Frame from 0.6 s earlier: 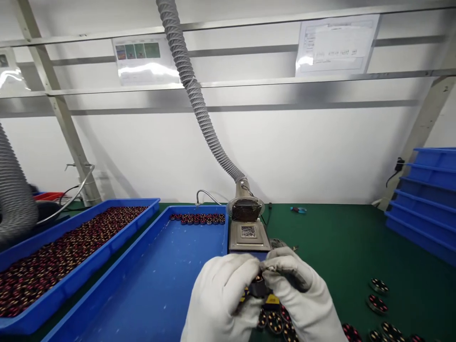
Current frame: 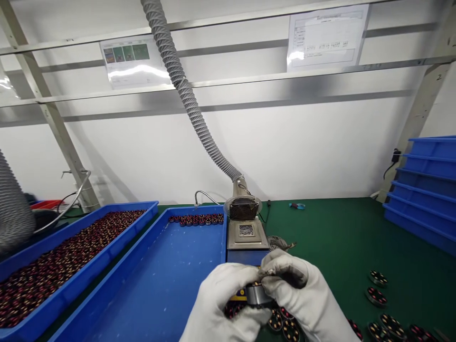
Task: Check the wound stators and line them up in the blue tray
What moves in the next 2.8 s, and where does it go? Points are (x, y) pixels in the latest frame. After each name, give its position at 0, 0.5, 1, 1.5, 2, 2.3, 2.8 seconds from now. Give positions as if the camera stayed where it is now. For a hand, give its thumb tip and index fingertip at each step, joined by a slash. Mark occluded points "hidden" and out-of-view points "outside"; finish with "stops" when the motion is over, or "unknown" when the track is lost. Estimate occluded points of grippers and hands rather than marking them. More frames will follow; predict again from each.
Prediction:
copper-wound black stator: (259, 294) (250, 280) (242, 276) (239, 281) (238, 282) (241, 278) (244, 280)
left hand: (259, 302)/(264, 278) (251, 288)/(250, 266) (228, 279)/(239, 277) (211, 264)/(220, 272) (226, 271)/(234, 274) (219, 276)/(223, 263) (212, 272)/(212, 261)
right hand: (258, 279)/(262, 285) (256, 269)/(252, 249) (247, 274)/(236, 260) (245, 275)/(233, 262) (241, 277)/(231, 265) (247, 274)/(237, 259) (252, 278)/(237, 264)

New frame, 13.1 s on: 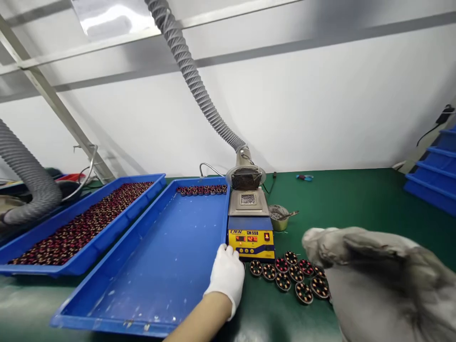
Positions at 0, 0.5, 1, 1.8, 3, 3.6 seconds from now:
red-wound black stator: hidden (246, 231) (235, 235) (226, 232) (219, 240) (212, 240)
left hand: (239, 278)/(239, 269) (238, 241)/(247, 229) (235, 250)/(235, 224) (228, 243)/(228, 224) (193, 232)/(196, 232) (181, 243)/(189, 222)
right hand: (423, 271)/(374, 248) (250, 226)/(241, 210) (238, 223)/(239, 223) (232, 228)/(226, 216) (227, 235)/(216, 224) (223, 236)/(216, 225)

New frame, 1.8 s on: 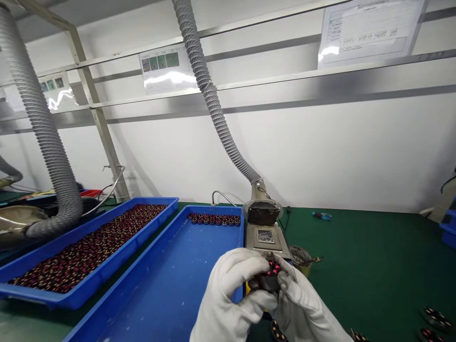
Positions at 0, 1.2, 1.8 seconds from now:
red-wound black stator: (267, 276) (259, 285) (257, 285)
left hand: (274, 291)/(271, 268) (234, 272)/(239, 272) (225, 284)/(230, 260)
right hand: (274, 273)/(261, 257) (271, 281)/(253, 265) (272, 282)/(259, 267)

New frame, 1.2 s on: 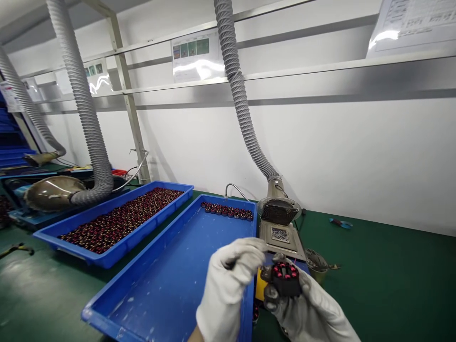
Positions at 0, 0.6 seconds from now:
left hand: (260, 262)/(266, 262) (252, 271)/(257, 250)
right hand: (300, 277)/(278, 258) (305, 278)/(287, 261)

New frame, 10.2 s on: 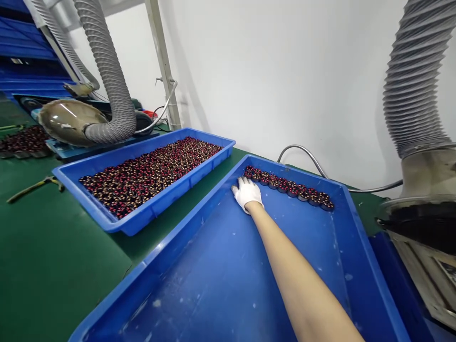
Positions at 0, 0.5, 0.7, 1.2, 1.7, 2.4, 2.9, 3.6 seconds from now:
right hand: (233, 187)/(237, 179) (235, 202)/(239, 191) (233, 246)/(234, 229) unknown

